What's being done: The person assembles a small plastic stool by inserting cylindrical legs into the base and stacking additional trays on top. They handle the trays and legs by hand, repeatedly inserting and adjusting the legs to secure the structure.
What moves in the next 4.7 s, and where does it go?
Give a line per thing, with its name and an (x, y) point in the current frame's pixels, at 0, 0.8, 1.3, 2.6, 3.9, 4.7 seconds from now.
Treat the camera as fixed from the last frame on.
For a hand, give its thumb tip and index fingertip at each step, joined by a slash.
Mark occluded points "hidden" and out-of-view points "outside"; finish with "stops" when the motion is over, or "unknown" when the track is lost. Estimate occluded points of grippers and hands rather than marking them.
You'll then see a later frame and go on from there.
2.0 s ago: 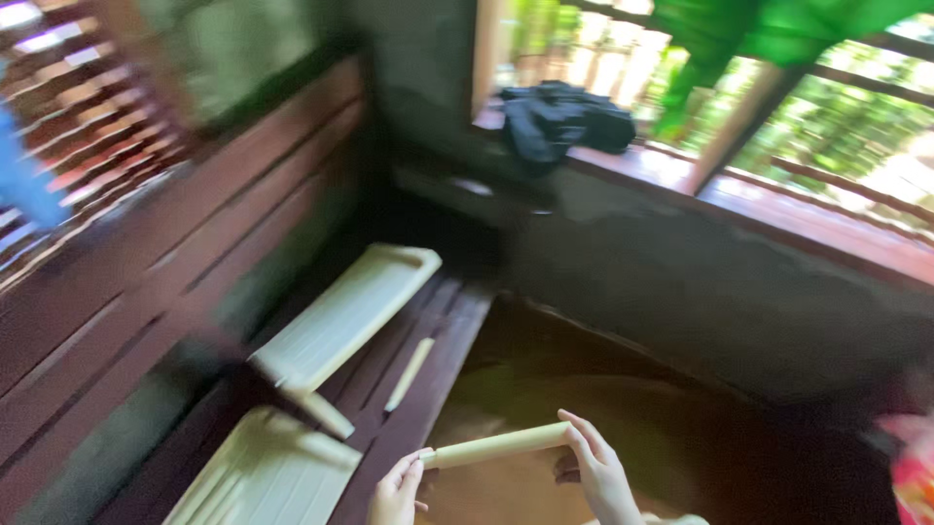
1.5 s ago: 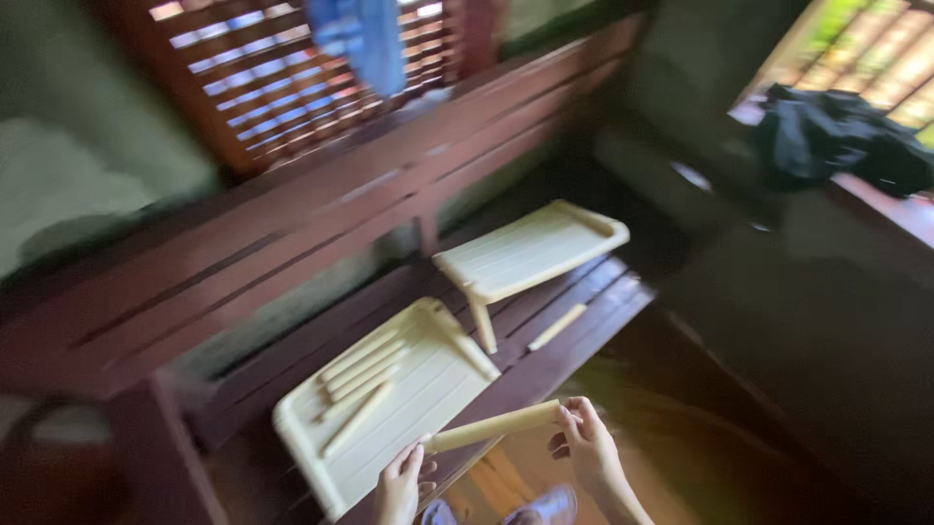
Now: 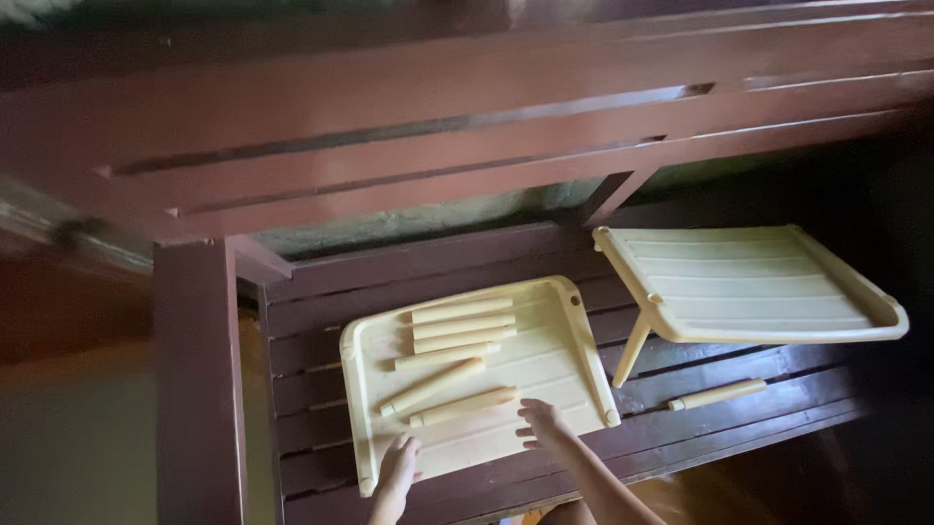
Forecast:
left hand: (418, 441)/(419, 434) (487, 522)/(511, 495) outside unknown
right hand: (525, 405)/(521, 398) outside outside unknown

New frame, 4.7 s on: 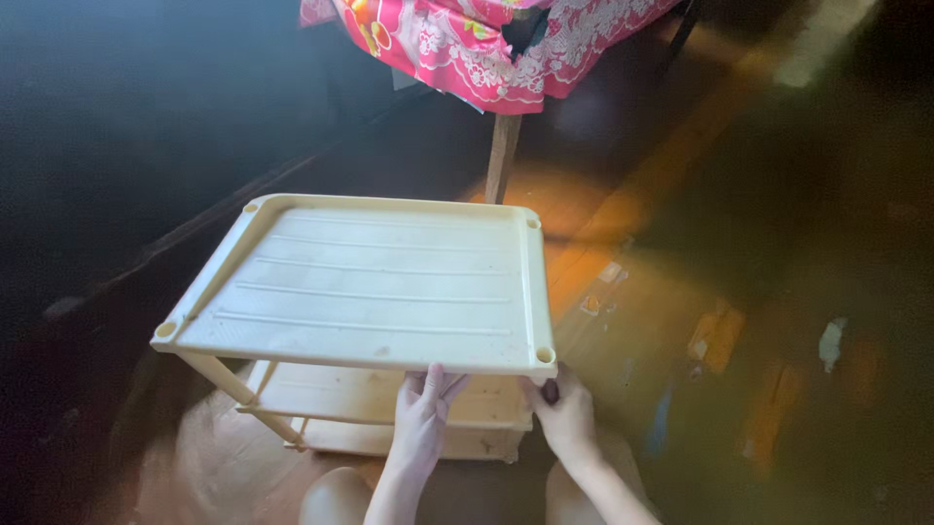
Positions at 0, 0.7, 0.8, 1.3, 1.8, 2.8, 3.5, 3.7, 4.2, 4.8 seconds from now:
cream three-tier plastic tray rack: (372, 296) (372, 308) (365, 306) (356, 296) (354, 299) (349, 301) (356, 312) (353, 313) stops
left hand: (433, 362)/(443, 358) (453, 377)/(455, 365) (445, 372)/(448, 366) (424, 379)/(446, 381) (481, 389)/(494, 402) (465, 405)/(471, 423) (498, 449)/(484, 417) (497, 443)/(487, 419) (489, 416)/(481, 394) (504, 419)/(493, 394)
right hand: (526, 381)/(538, 373) (519, 403)/(524, 407) (514, 400)/(521, 406) (488, 406)/(495, 399) (488, 401)/(498, 392) (463, 404)/(460, 395) (484, 453)/(480, 425) (510, 396)/(483, 385) (456, 395)/(448, 385) (463, 396)/(454, 390)

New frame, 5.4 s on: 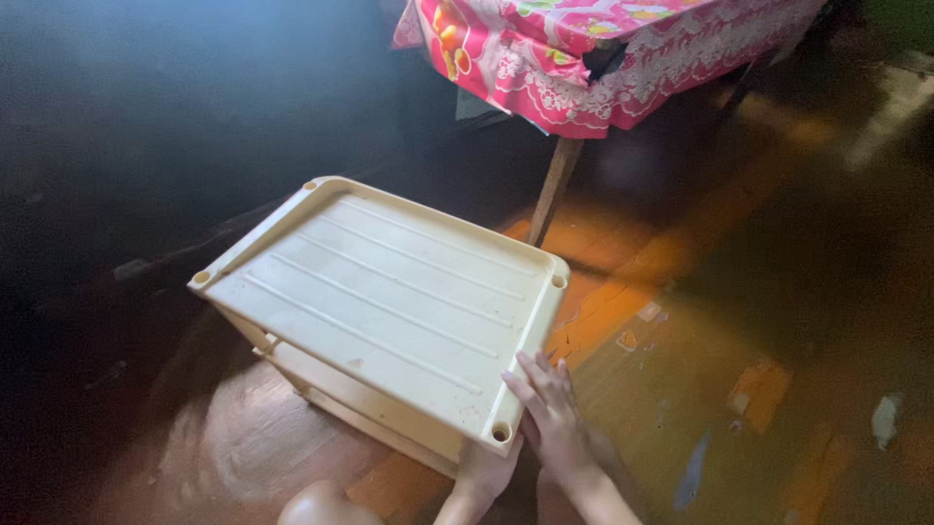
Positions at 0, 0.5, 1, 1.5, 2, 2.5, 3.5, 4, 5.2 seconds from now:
cream three-tier plastic tray rack: (394, 312) (400, 311) (396, 306) (391, 315) (388, 304) (372, 309) (364, 281) (374, 281) (387, 289)
left hand: (518, 430)/(510, 398) (505, 446)/(498, 412) (512, 426)/(503, 402) (518, 432)/(505, 400) (516, 420)/(509, 391) (509, 409)/(501, 389) (316, 398)/(324, 398) (376, 422)/(378, 410) (440, 402)/(451, 416)
right hand: (520, 405)/(508, 373) (496, 396)/(486, 382) (506, 372)/(514, 359) (496, 368)/(489, 358) (493, 360)/(489, 353) (490, 360)/(491, 354) (474, 351)/(468, 343) (444, 398)/(446, 376) (449, 427)/(453, 415)

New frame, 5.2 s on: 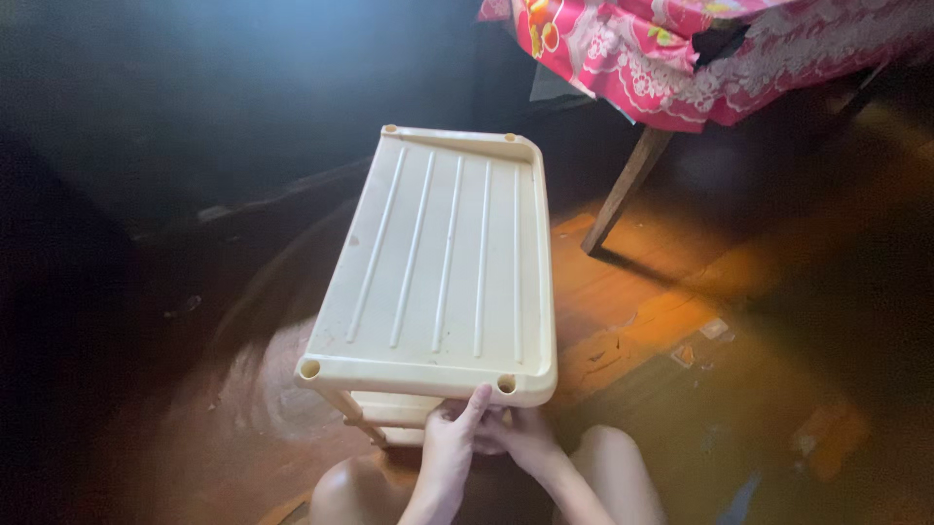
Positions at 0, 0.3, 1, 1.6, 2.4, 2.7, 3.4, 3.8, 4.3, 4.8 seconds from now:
cream three-tier plastic tray rack: (441, 268) (443, 274) (435, 266) (478, 259) (471, 272) (472, 275) (465, 272) (475, 272) stops
left hand: (483, 393)/(490, 408) (484, 399)/(489, 408) (446, 383)/(452, 397) (400, 409)/(389, 390) (486, 411)/(481, 399) (487, 413)/(484, 400) (486, 420)/(483, 396) (487, 417)/(487, 406) (465, 393)/(487, 388) (491, 405)/(492, 395)
right hand: (484, 416)/(488, 404) (481, 402)/(483, 391) (479, 385)/(481, 373) (560, 349)/(574, 341) (472, 388)/(467, 388) (470, 383)/(468, 387) (486, 383)/(476, 394) (430, 428)/(470, 393) (435, 404)/(469, 387) (493, 393)/(480, 389)

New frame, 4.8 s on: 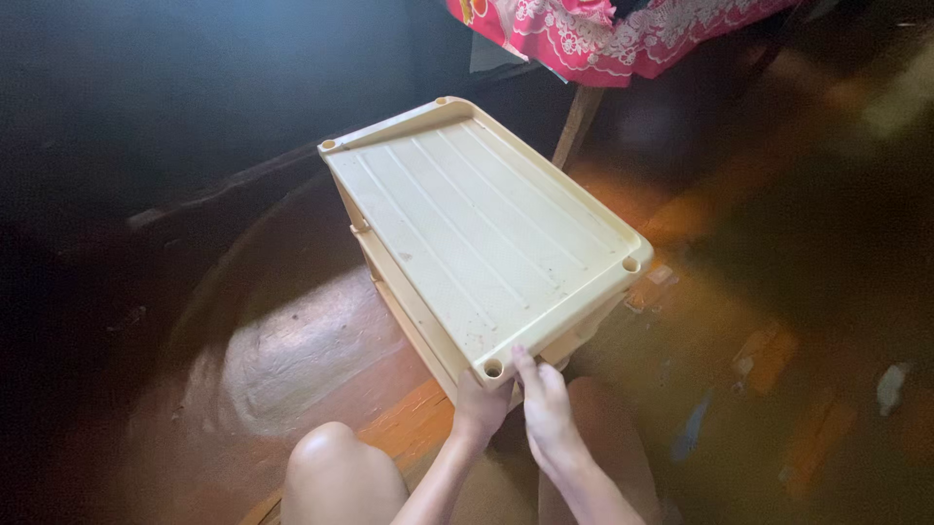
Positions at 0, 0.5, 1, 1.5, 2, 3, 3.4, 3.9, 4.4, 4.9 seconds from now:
cream three-tier plastic tray rack: (476, 239) (472, 250) (491, 197) (476, 240) (474, 237) (453, 250) (465, 251) (476, 240) (497, 243) (503, 241)
left hand: (511, 368)/(509, 359) (514, 379)/(513, 363) (502, 382)/(504, 400) (487, 389)/(487, 398) (489, 390)/(485, 389) (544, 400)/(549, 375) (398, 302)/(418, 292) (459, 302)/(470, 298) (361, 352)/(370, 360) (351, 345)/(360, 332)
right hand: (519, 353)/(501, 354) (524, 349)/(505, 350) (552, 259)/(537, 275) (520, 344)/(500, 342) (536, 365)/(532, 364) (573, 369)/(570, 368) (556, 399)/(560, 398) (609, 330)/(602, 338) (588, 345)/(595, 329) (513, 357)/(508, 359)

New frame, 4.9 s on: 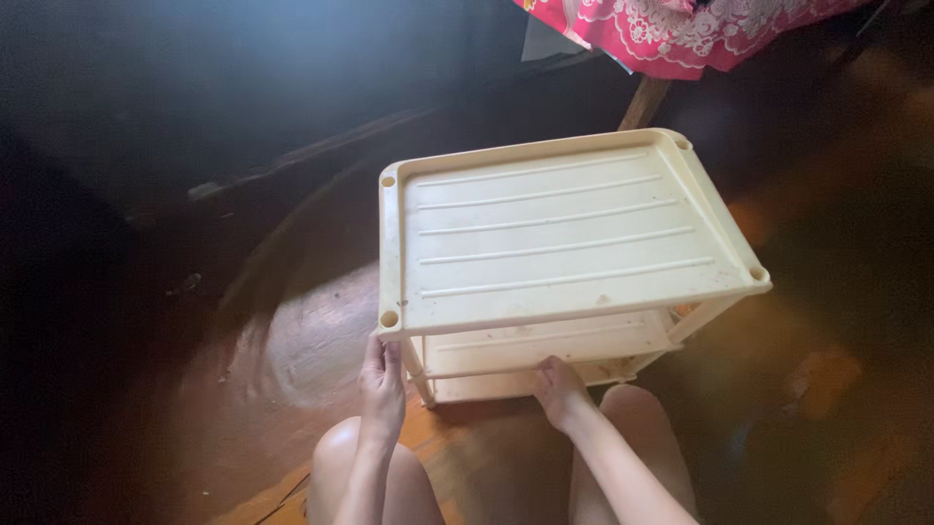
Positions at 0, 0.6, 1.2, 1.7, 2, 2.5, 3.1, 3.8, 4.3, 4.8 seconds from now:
cream three-tier plastic tray rack: (555, 241) (546, 238) (541, 240) (536, 237) (540, 240) (537, 232) (542, 245) stops
left hand: (392, 340)/(401, 326) (517, 395)/(508, 375) (515, 373)/(509, 361) (522, 375)/(527, 356) (518, 389)/(515, 379) (523, 386)/(520, 391) (530, 399)/(526, 393) (521, 384)/(528, 381) (536, 397)/(536, 372) (533, 388)/(525, 376)
right hand: (552, 361)/(545, 361) (567, 377)/(551, 361) (529, 339)/(512, 355) (567, 334)/(534, 350) (528, 393)/(521, 393) (517, 397)/(518, 398) (557, 369)/(534, 364) (534, 338)/(515, 352) (544, 353)/(526, 354) (537, 363)/(523, 375)

